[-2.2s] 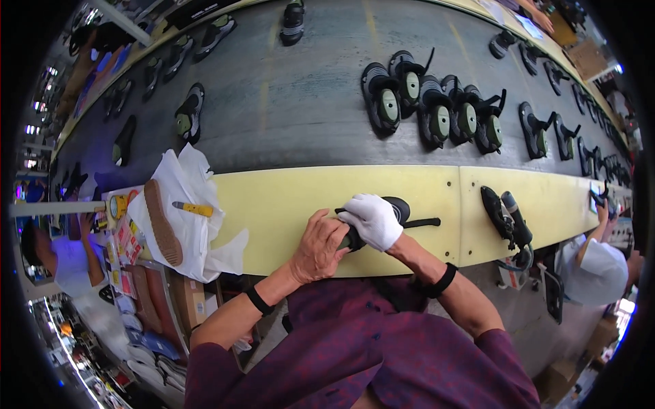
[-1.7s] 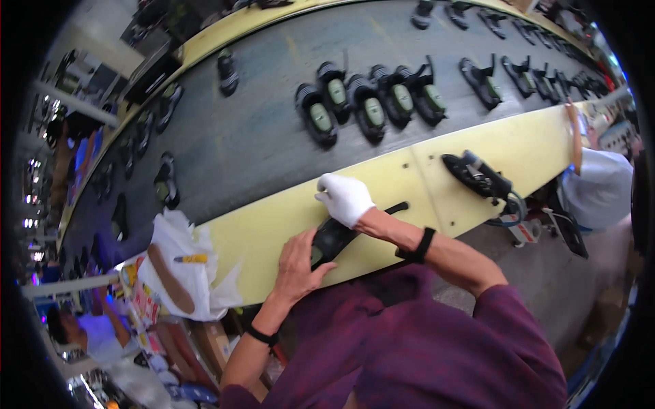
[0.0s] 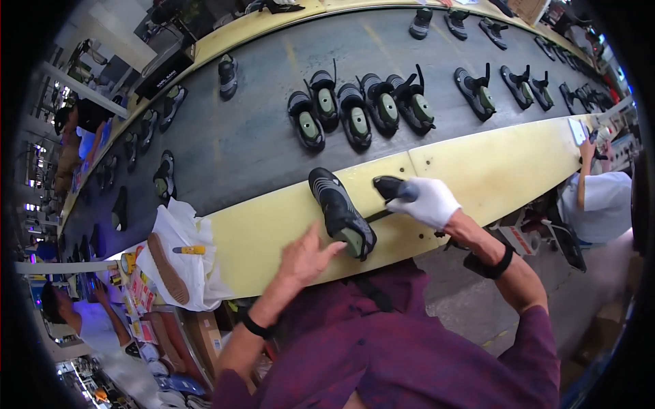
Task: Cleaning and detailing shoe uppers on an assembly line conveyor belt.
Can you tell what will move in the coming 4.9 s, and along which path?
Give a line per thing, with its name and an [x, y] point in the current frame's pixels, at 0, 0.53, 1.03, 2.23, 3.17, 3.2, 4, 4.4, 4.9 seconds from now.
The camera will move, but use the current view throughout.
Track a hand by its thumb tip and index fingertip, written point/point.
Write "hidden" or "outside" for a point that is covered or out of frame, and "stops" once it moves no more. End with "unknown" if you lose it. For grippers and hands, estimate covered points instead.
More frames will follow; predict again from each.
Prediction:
black shoe with green last: [342, 213] [366, 200] [342, 210] [244, 197] [191, 148] stops
black shoe with green last: [305, 121] [305, 121] [305, 121] [305, 121] [324, 163] [329, 171] [355, 208] [352, 215] [352, 213]
black handheld steam iron: [407, 198] [444, 211] [402, 191] [478, 171] [485, 164] stops
left hand: [338, 245]/[319, 214] [349, 224]/[334, 196] [337, 240]/[317, 208] [307, 219]/[304, 201] [329, 187]/[301, 169] [330, 197]/[310, 176] [333, 198]/[337, 193] [350, 243]/[342, 226] [350, 257]/[359, 237]
right hand: [389, 207]/[402, 202] [439, 204]/[447, 210] [387, 159]/[414, 165] [475, 159]/[481, 150] [329, 196]/[335, 169] [337, 217]/[343, 180] [372, 218]/[351, 200] [384, 210]/[354, 201] [369, 223]/[362, 201]

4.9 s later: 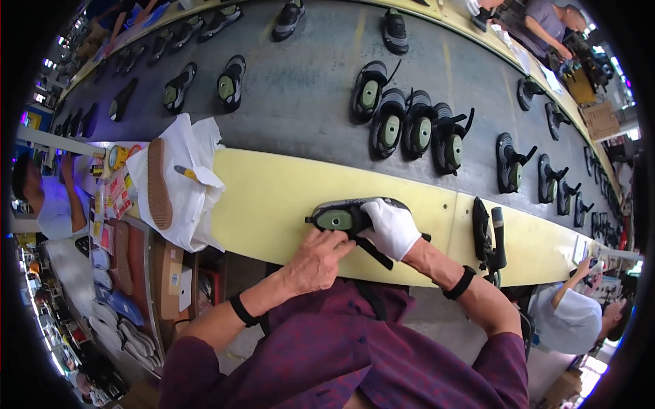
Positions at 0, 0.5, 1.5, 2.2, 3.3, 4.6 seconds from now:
black shoe with green last: [353, 218] [366, 217] [372, 214] [385, 221] [424, 254] [419, 237]
left hand: [334, 257]/[350, 243] [347, 228]/[352, 209] [352, 236]/[357, 209] [367, 230]/[343, 210] [381, 254]/[379, 212] [374, 249]/[375, 215]
right hand: [363, 233]/[367, 211] [356, 227]/[362, 213] [345, 198]/[347, 189] [469, 230]/[480, 219] [465, 229]/[470, 226] [461, 222]/[473, 231]

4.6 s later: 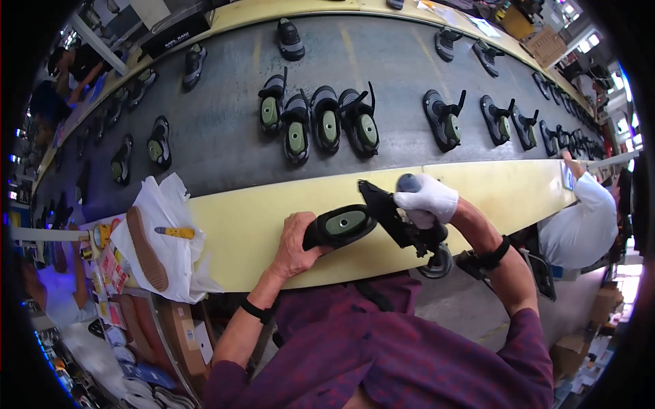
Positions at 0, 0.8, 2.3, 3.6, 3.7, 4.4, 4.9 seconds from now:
black shoe with green last: [338, 228] [339, 225] [172, 123] stops
black shoe with green last: [271, 103] [271, 103] [271, 103] [355, 144] [357, 172] [361, 241] [362, 243]
black handheld steam iron: [404, 214] [403, 220] [464, 190] [481, 193] stops
left hand: [329, 248]/[317, 218] [321, 244]/[315, 212] [229, 173]/[229, 146] [344, 163]/[337, 144] [338, 202]/[334, 168] [353, 234]/[354, 224] [352, 221]/[346, 220]
right hand: [395, 198]/[413, 202] [387, 214]/[408, 215] [455, 181]/[465, 177] [448, 174]/[453, 159] [408, 189]/[407, 174] [385, 243]/[377, 226] [381, 243]/[367, 225]

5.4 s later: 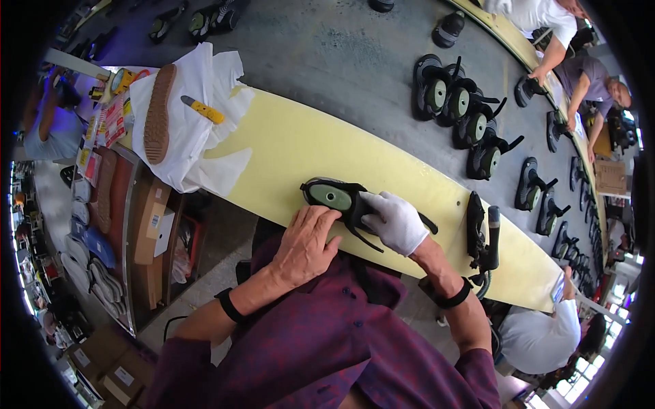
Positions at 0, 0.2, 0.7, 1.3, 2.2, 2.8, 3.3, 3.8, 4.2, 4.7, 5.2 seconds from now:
black shoe with green last: [348, 201] [346, 204] [349, 207] [380, 195] [386, 211] [414, 200] [418, 202] [421, 207] [457, 230] [447, 238] [446, 238]
black handheld steam iron: [482, 232] [482, 232] [482, 232] [482, 232] [482, 232] [485, 236] [446, 232] [446, 231] [485, 269] [478, 282] [482, 273]
left hand: [335, 239]/[338, 215] [324, 238]/[334, 228] [346, 222]/[356, 199] [353, 208]/[366, 187] [367, 217]/[384, 186] [400, 205]/[376, 188] [396, 219]/[380, 191] [403, 227]/[379, 205] [419, 224]/[471, 214] [423, 250]/[447, 217] [422, 252]/[439, 217]
right hand: [366, 222]/[363, 198] [353, 226]/[360, 200] [354, 222]/[365, 212] [372, 240]/[371, 224] [361, 172]/[373, 162] [483, 228]/[494, 224] [438, 216]/[436, 216] [436, 226]/[441, 226] [480, 268]/[483, 268] [486, 278]/[482, 289] [489, 265]/[491, 274]

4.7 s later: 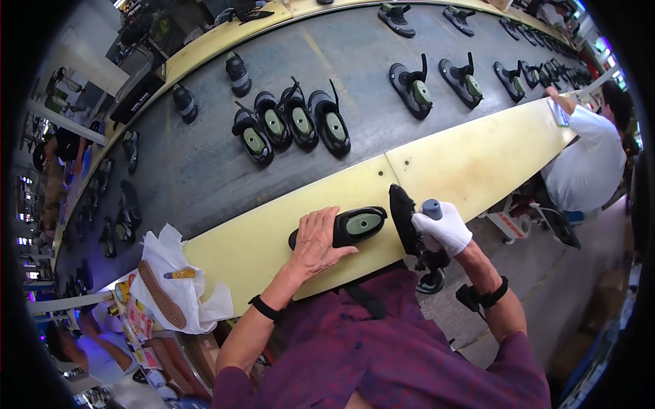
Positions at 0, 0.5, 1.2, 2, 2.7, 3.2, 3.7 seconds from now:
black shoe with green last: [341, 228] [332, 232] [252, 214] [167, 204] stops
black shoe with green last: [253, 136] [253, 136] [253, 136] [238, 147] [325, 246] stops
black handheld steam iron: [414, 225] [395, 222] [405, 183] [436, 157] [439, 164] stops
left hand: [351, 246]/[336, 210] [339, 253]/[327, 218] [260, 234]/[250, 200] [247, 161]/[244, 158] [318, 241]/[316, 232] [318, 226]/[319, 220] [345, 273]/[334, 259]
right hand: [413, 217]/[424, 227] [388, 214]/[403, 215] [388, 192]/[402, 191] [429, 147]/[433, 130] [352, 240]/[341, 224] [352, 244]/[335, 229] [357, 241]/[342, 228]

